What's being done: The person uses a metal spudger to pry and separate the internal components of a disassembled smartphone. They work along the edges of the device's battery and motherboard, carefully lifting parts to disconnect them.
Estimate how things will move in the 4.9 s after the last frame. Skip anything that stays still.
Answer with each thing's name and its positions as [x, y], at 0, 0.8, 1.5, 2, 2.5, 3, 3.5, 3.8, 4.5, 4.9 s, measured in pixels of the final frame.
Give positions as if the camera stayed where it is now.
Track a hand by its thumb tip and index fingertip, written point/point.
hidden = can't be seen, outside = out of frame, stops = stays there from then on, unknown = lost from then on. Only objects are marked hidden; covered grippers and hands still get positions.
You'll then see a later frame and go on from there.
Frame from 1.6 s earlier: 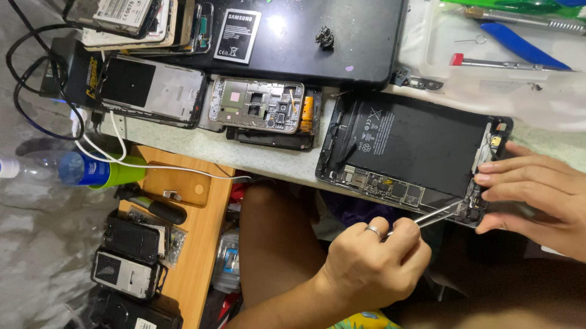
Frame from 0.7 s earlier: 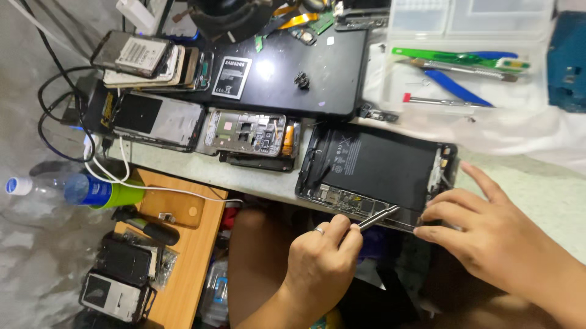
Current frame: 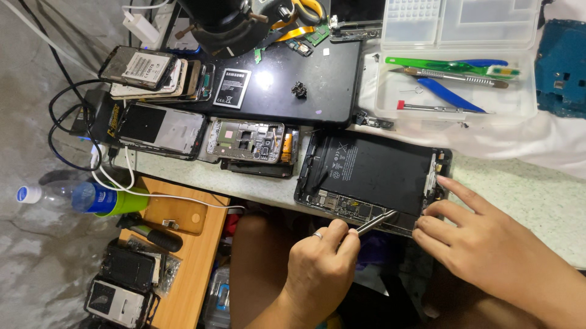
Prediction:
curved metal tweezers: [366, 227] [365, 229] [377, 235] [378, 239] [369, 234] [363, 233] [366, 235] [365, 236] [376, 202] [387, 187]
left hand: [352, 238]/[352, 236] [349, 243]/[352, 236] [358, 247]/[363, 241] [357, 250]/[366, 239] [343, 248]/[355, 235] [346, 246]/[354, 235] [346, 248]/[354, 238] [349, 253]/[357, 241] [350, 216]/[364, 201] [361, 190]/[372, 184]
right hand: [447, 248]/[425, 232] [448, 249]/[426, 209] [434, 239]/[425, 213] [435, 240]/[424, 215] [434, 246]/[418, 223] [434, 240]/[427, 226] stops

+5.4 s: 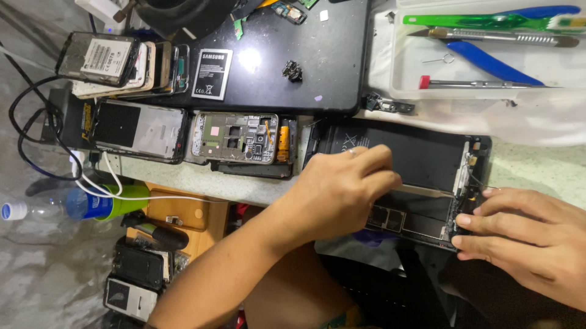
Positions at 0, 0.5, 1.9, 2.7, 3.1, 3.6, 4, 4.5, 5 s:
curved metal tweezers: [410, 189] [406, 187] [413, 183] [414, 176] [420, 178] [420, 179] [426, 183] [416, 184] [418, 189]
left hand: [370, 190]/[392, 183] [378, 189]/[393, 182] [388, 182]/[395, 171] [406, 189]/[405, 167] [419, 185]/[414, 176] [415, 182]/[411, 175] [420, 180]/[412, 176] [413, 185]/[408, 178] [404, 191]/[409, 186]

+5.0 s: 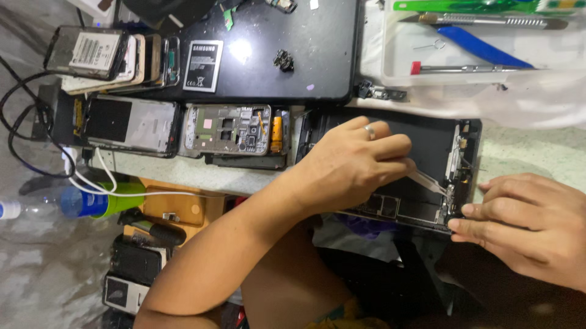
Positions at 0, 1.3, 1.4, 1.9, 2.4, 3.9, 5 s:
curved metal tweezers: [415, 175] [424, 174] [420, 172] [420, 174] [419, 179] [385, 236] [382, 225]
left hand: [401, 177]/[406, 172] [411, 168]/[417, 168] [409, 162]/[428, 168] [410, 164]/[420, 167] [403, 175]/[416, 176] [362, 249]/[381, 238] [349, 230]/[373, 220]
right hand: [463, 242]/[453, 221] [474, 238]/[464, 223] [466, 240]/[463, 220] [472, 239]/[468, 222] [468, 241]/[468, 223] [454, 235]/[449, 217] [451, 235]/[450, 218]

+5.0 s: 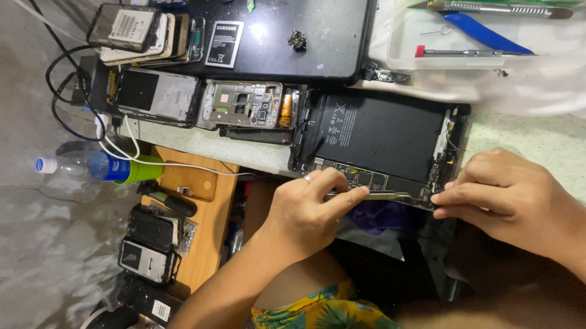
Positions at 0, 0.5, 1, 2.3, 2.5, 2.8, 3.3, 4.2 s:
curved metal tweezers: [374, 195] [381, 192] [389, 192] [388, 177] [378, 179] [378, 196] [345, 190] [355, 198]
left hand: [342, 200]/[365, 189] [347, 195]/[370, 189] [367, 197]/[373, 192] [367, 174]/[379, 172] [352, 176]/[371, 173] [361, 198]/[366, 193] [319, 201]/[336, 187] [327, 206]/[342, 193]
right hand: [442, 214]/[441, 197] [441, 217]/[440, 199] [441, 217]/[439, 198] [443, 215]/[441, 198] [442, 215]/[441, 198] [446, 219]/[429, 195] [427, 216]/[428, 202] [428, 215]/[426, 198]

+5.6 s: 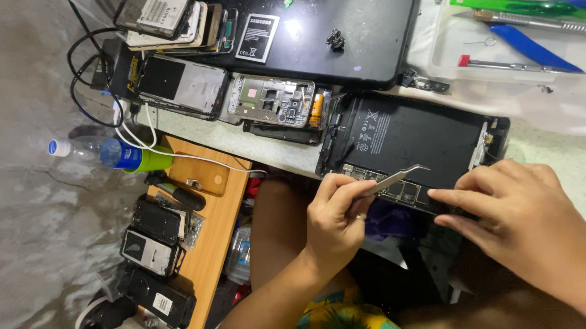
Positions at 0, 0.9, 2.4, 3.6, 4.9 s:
curved metal tweezers: [385, 183] [382, 181] [402, 215] [395, 210] [404, 211]
left hand: [367, 197]/[371, 181] [367, 193]/[370, 178] [375, 225]/[393, 210] [362, 223]/[391, 208] [374, 217]/[397, 208]
right hand: [444, 223]/[438, 196] [450, 227]/[443, 201] [479, 229]/[464, 203] [493, 233]/[461, 212] [474, 234]/[463, 215]

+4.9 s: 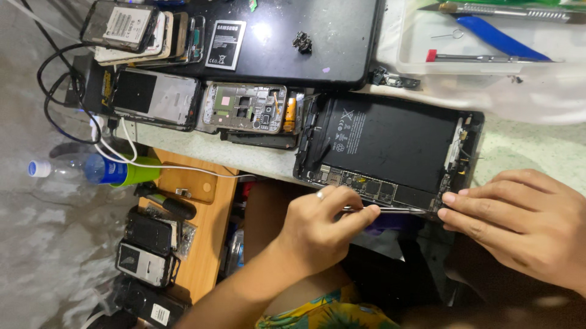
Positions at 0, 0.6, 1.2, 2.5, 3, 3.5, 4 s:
curved metal tweezers: [385, 210] [388, 210] [384, 218] [381, 214] [485, 17] [551, 16] [551, 16]
left hand: [354, 218]/[374, 208] [374, 220]/[360, 232] [370, 218]/[360, 228] [361, 223]/[374, 213] [434, 40]/[462, 16] outside/[456, 4] outside
right hand: [456, 228]/[443, 210] [471, 230]/[436, 211] [474, 231]/[437, 211] [483, 237]/[444, 209] [473, 237]/[448, 214] [458, 236]/[458, 226] [454, 234]/[445, 221]

